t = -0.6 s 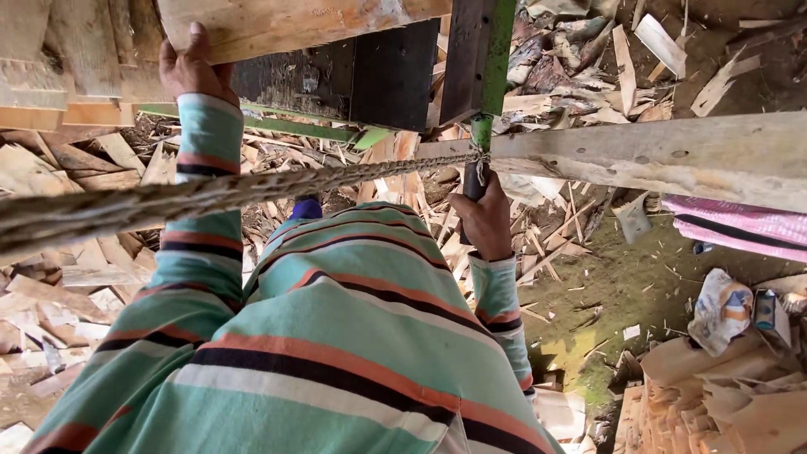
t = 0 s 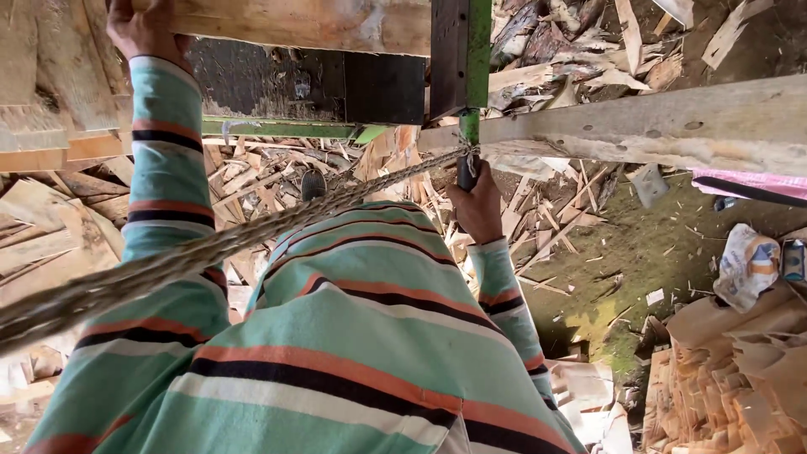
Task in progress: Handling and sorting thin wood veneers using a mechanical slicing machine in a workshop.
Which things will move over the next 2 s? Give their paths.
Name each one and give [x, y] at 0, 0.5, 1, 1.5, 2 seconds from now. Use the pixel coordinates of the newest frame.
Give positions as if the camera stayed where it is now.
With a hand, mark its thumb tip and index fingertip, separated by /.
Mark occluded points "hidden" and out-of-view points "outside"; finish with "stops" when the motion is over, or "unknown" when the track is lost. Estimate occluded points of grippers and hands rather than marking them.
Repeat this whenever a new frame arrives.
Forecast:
wood veneer sheet: [290, 21] [293, 5] outside [362, 73] [365, 112]
green cutter lever with blade and black grip: [469, 91] [518, 70] [452, 81] [507, 105] [525, 118]
left hand: outside outside [152, 14]/[137, 6] [306, 139]/[317, 136] [355, 172]/[353, 163]
right hand: [453, 184]/[467, 163] [489, 175]/[514, 146] [431, 183]/[452, 162] [481, 186]/[492, 185] [500, 192]/[509, 186]

